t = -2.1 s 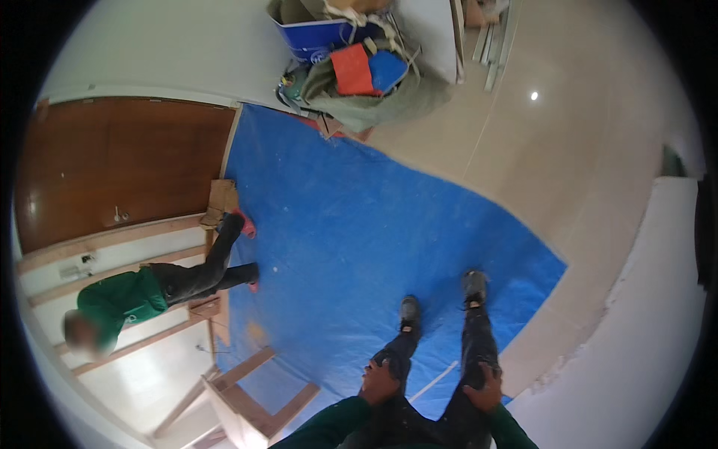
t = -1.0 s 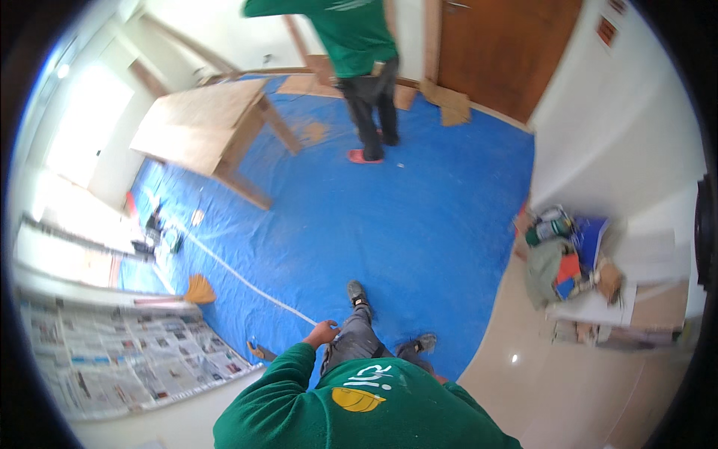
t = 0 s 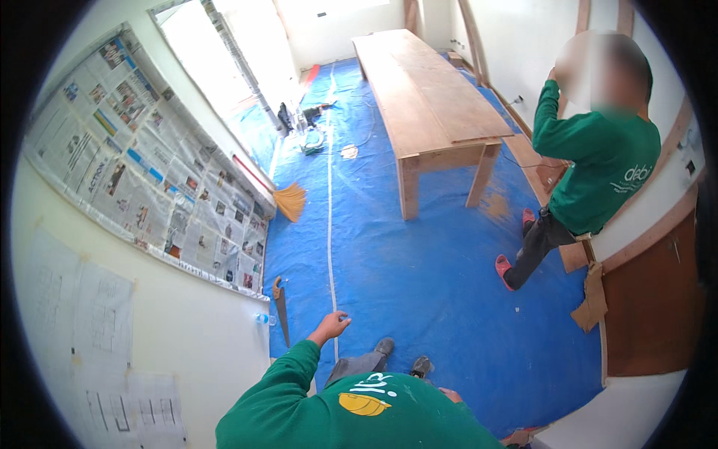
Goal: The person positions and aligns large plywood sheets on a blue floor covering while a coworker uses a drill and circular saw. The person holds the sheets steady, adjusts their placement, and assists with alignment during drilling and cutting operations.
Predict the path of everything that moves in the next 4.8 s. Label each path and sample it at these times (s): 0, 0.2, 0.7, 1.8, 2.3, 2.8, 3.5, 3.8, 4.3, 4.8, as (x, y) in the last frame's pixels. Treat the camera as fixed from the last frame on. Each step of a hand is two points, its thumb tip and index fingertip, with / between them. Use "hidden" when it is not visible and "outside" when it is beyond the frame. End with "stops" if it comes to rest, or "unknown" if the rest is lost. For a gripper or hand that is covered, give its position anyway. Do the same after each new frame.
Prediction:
left hand: (350, 320)/(345, 315) (323, 347)/(318, 343) (317, 351)/(316, 355) (311, 244)/(313, 250) (288, 133)/(286, 137) (309, 133)/(305, 141) (305, 109)/(304, 115) (300, 94)/(300, 98) (308, 71)/(308, 74) (307, 71)/(307, 73)
right hand: (434, 400)/(431, 394) (452, 388)/(449, 384) (433, 329)/(433, 330) (396, 160)/(398, 163) (383, 134)/(386, 139) (373, 116)/(375, 118) (376, 95)/(385, 97) (371, 93)/(379, 97) (365, 79)/(366, 81) (361, 50)/(369, 50)

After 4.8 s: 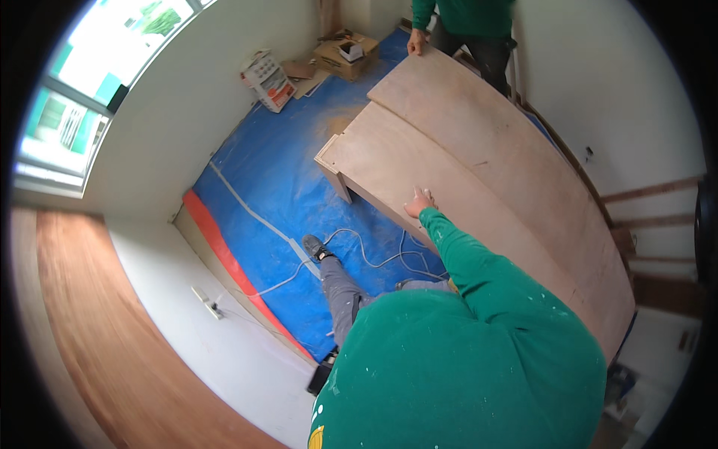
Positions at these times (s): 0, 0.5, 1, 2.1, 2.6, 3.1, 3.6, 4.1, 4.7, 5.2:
long darker plywood sheet: (510, 163) (510, 163) (510, 163) (509, 145) (508, 128) (510, 120) (508, 108) (502, 84) (480, 52) (418, 19)
left hand: (349, 365)/(351, 367) (181, 244)/(184, 247) (260, 163)/(262, 167) (403, 87)/(397, 85) (400, 86)/(394, 84) (404, 90)/(399, 85) (404, 93)/(398, 88) (404, 92)/(400, 88) (399, 84)/(393, 86) (300, 94)/(294, 99)
right hand: (403, 207)/(415, 189) (390, 205)/(410, 187) (416, 132)/(435, 153) (398, 118)/(421, 134) stops

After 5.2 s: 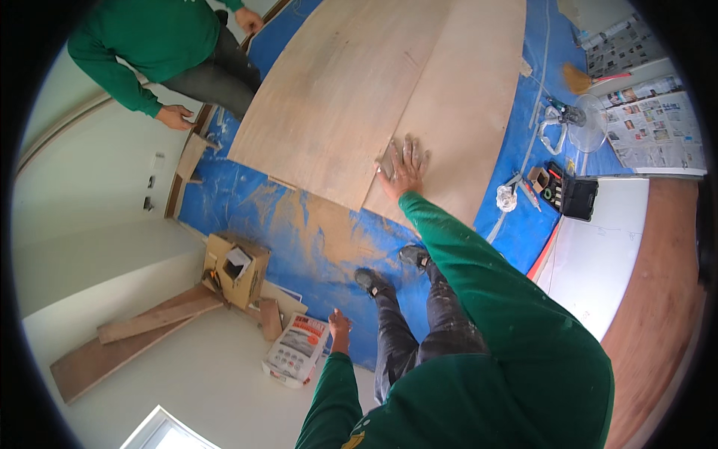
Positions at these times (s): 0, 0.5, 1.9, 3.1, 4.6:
left hand: (336, 305)/(341, 310) (340, 327)/(341, 326) (406, 383)/(405, 382) (325, 380)/(328, 377) (514, 141)/(508, 135)
right hand: (377, 166)/(394, 139) (389, 200)/(377, 185) (417, 124)/(421, 101) (441, 365)/(442, 352) (546, 291)/(542, 287)

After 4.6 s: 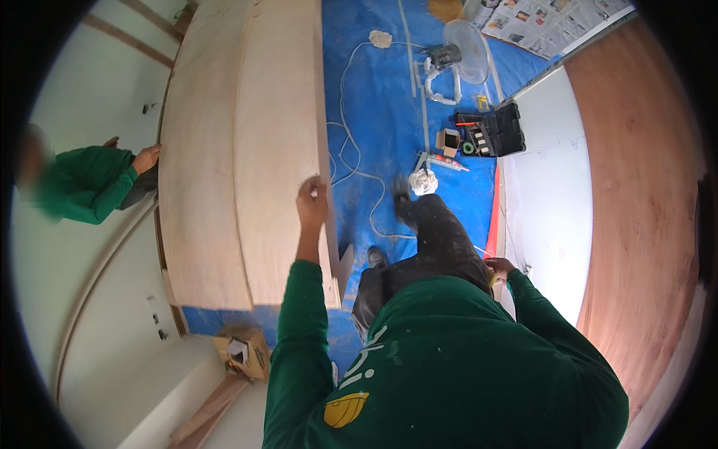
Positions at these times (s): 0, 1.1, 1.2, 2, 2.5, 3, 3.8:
teal corded electric drill: (433, 52) (429, 35) (430, 37) outside outside outside outside
left hand: (322, 181)/(318, 176) (301, 19)/(285, 15) (298, 19)/(281, 16) (310, 31)/(295, 26) (311, 26)/(300, 22) (314, 26)/(303, 22) (317, 28)/(306, 25)
right hand: (485, 265)/(481, 261) (428, 54)/(442, 62) (431, 54)/(445, 64) (375, 24)/(377, 25) outside outside outside

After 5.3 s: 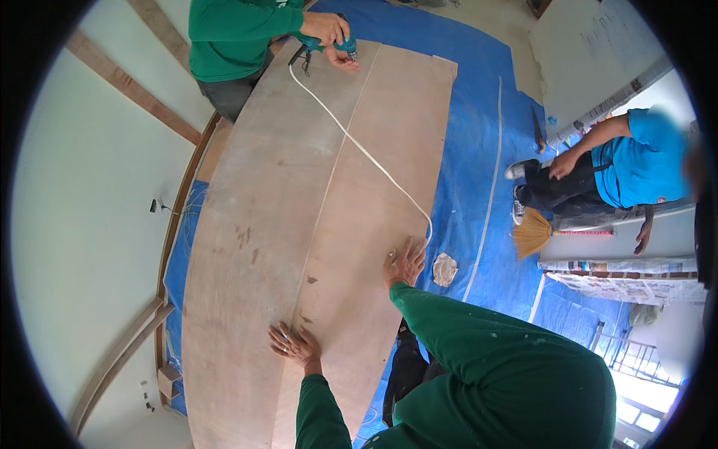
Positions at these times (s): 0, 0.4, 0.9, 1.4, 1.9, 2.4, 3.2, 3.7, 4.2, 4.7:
left hand: (301, 327)/(277, 322) (300, 329)/(277, 324) (300, 330)/(277, 326) (299, 332)/(275, 328) (305, 334)/(284, 327) (303, 335)/(280, 327) (301, 338)/(283, 331) (296, 348)/(277, 343) (298, 349)/(278, 343) (295, 357)/(277, 355)
right hand: (392, 253)/(412, 236) (392, 254)/(411, 238) (391, 256)/(410, 239) (389, 258)/(408, 242) (397, 250)/(411, 235) (371, 259)/(381, 243) (387, 255)/(393, 240) (378, 280)/(396, 264) (378, 282)/(388, 264) (379, 288)/(386, 263)

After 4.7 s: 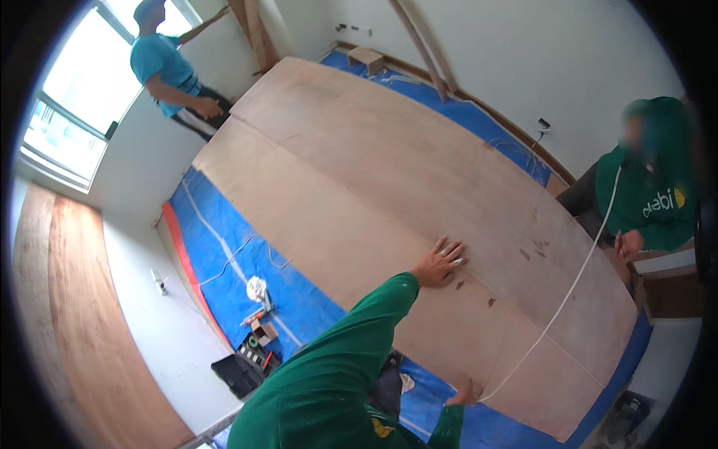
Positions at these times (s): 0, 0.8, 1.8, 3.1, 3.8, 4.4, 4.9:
left hand: (456, 276)/(467, 256) (340, 295)/(340, 281) (319, 415)/(317, 412) (368, 387)/(335, 377) (420, 338)/(361, 304) (417, 338)/(357, 305) (414, 336)/(355, 303)
right hand: (472, 378)/(483, 387) (408, 342)/(405, 334) (457, 390)/(477, 370) (512, 307)/(539, 285) (512, 299)/(534, 284) (510, 301)/(532, 285) unknown

